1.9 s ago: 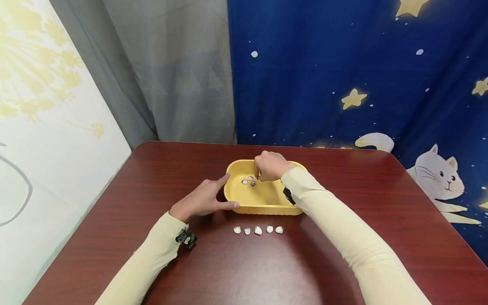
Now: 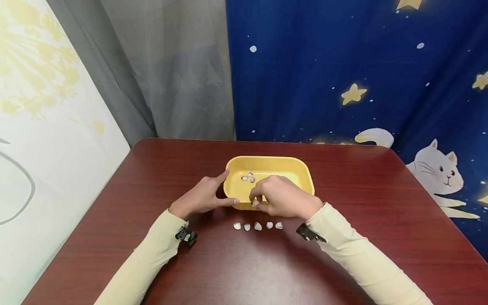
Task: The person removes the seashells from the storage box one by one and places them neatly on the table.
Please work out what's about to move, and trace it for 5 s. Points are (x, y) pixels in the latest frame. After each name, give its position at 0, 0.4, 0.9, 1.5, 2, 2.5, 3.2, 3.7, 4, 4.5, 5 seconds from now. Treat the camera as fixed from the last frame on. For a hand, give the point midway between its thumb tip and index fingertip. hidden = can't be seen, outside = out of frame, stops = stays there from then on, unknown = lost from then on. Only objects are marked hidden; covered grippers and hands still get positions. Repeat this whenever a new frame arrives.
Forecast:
small white seashell: (255, 202) (251, 212) (239, 228) (236, 234) stops
right hand: (251, 206) (246, 216) (237, 230) (232, 236) (232, 238) (231, 235) (243, 204) (243, 184) (243, 180) (246, 175) (246, 172)

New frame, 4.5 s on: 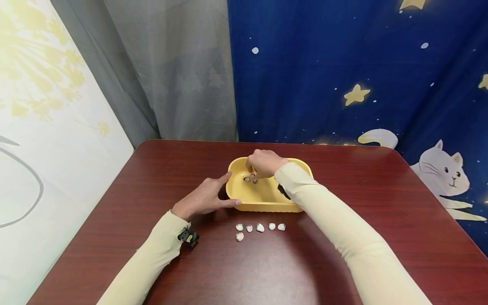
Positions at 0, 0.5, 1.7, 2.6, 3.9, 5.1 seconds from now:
small white and purple seashell: (252, 176) hidden (252, 175) (260, 175) (256, 212) (251, 238)
right hand: (248, 176) (249, 174) (251, 176) (255, 176) (252, 214) (247, 242)

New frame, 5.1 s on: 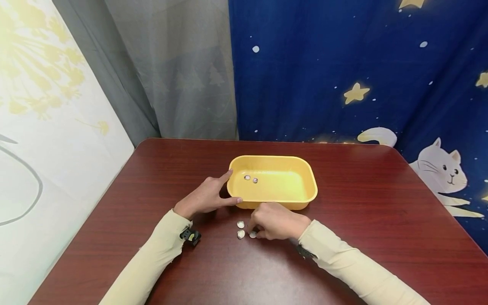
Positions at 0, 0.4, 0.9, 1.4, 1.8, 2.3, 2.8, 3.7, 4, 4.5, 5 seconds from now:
right hand: (249, 239) (248, 239) (250, 220) (250, 201) (247, 185) (243, 179) (241, 178) (242, 178) (241, 174) (244, 172) (248, 186)

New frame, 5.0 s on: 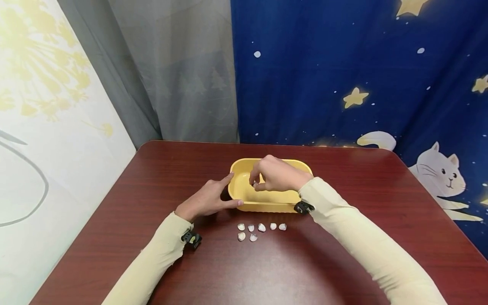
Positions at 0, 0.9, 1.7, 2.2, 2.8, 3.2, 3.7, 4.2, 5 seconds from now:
small white and purple seashell: (255, 185) (264, 222) (265, 237) stops
right hand: (249, 188) (258, 225) (260, 239) (260, 234) (258, 190) (256, 178) (250, 183) (253, 183) (258, 180)

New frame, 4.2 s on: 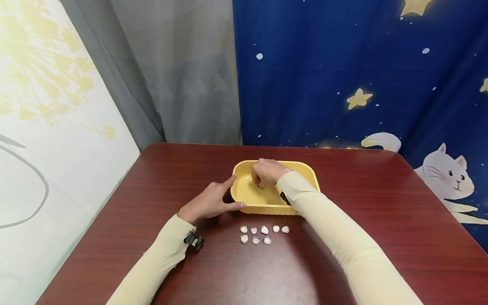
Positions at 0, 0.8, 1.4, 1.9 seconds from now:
small purple seashell: (258, 185) (265, 181) (273, 194) (277, 227)
right hand: (255, 186) (260, 182) (269, 197) (274, 228)

